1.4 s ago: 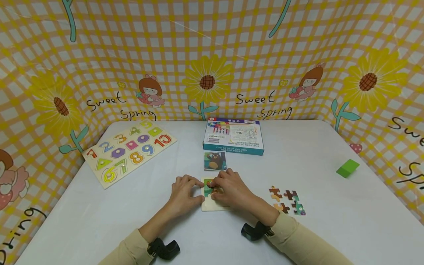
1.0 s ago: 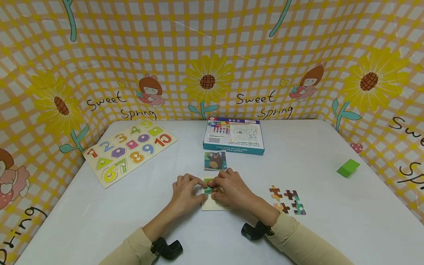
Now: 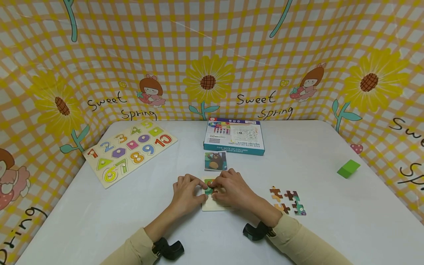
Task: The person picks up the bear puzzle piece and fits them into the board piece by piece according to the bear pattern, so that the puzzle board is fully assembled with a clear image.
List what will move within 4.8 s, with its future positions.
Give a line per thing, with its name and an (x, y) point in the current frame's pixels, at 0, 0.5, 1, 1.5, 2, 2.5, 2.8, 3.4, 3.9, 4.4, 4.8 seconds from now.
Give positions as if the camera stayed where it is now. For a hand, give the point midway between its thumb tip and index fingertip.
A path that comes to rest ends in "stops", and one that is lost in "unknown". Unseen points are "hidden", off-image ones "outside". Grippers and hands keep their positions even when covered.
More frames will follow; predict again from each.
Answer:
brown bear chest puzzle piece: (276, 193) (276, 193) (276, 193) (276, 193) (276, 193) (276, 192) (276, 192) (273, 191) (258, 190) (239, 190) (229, 191)
right hand: (224, 191) (237, 188) (259, 186) (280, 188) (289, 191) (288, 192) (289, 192) (286, 192) (272, 191) (254, 190) (244, 190)

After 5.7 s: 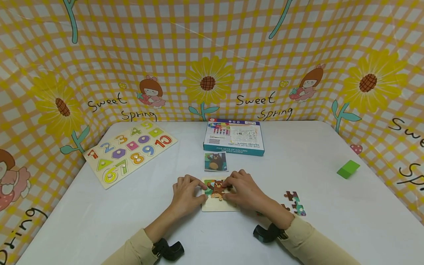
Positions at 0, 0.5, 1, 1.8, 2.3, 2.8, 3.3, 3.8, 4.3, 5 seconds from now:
left hand: (217, 192) (218, 192) (225, 191) stops
right hand: (234, 191) (234, 192) (235, 192) (234, 192) (234, 193) (245, 189) (275, 187) (298, 192) (306, 195) (306, 195)

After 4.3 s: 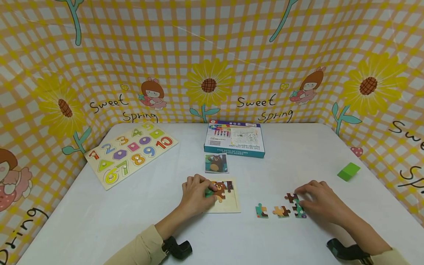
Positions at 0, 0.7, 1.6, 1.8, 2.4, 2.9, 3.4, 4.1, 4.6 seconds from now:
dark brown and teal puzzle piece: (292, 198) (292, 198) (265, 191) (256, 192) (238, 193) (230, 193) stops
left hand: (226, 193) (227, 193) (227, 193) (227, 193) (227, 193) (226, 193) (227, 193) (235, 192) (237, 193)
right hand: (307, 197) (307, 197) (280, 191) (272, 192) (255, 192) (247, 193) stops

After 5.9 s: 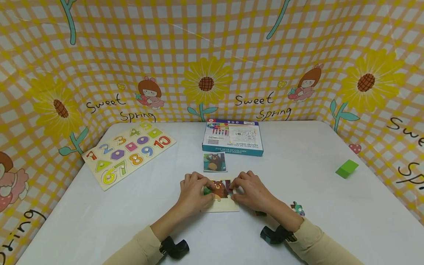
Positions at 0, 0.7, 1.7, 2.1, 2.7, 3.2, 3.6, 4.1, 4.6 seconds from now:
teal corner puzzle piece: (260, 213) (260, 213) (260, 213) (260, 210) (260, 209) (253, 206) (235, 203) (219, 202) (210, 202)
left hand: (226, 191) (214, 200) stops
right hand: (243, 193) (243, 192) (261, 200) (271, 208) (273, 211) (267, 207) (250, 203) (234, 202) (226, 202)

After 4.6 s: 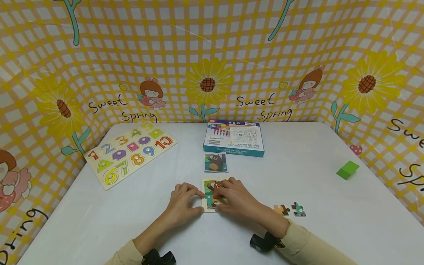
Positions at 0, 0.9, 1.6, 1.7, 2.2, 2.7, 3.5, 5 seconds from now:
right hand: (227, 202) (225, 202) (224, 202) (224, 202) (224, 203) (225, 203) (252, 202) (293, 209)

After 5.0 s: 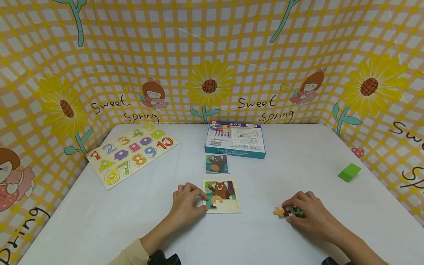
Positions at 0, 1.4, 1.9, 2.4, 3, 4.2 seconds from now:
tan bear belly puzzle piece: (283, 212) (246, 200) (230, 201) (220, 202) stops
left hand: (219, 203) (218, 203) (218, 202) (218, 202) (218, 203) (228, 203)
right hand: (294, 211) (259, 199) (245, 201) (237, 202) stops

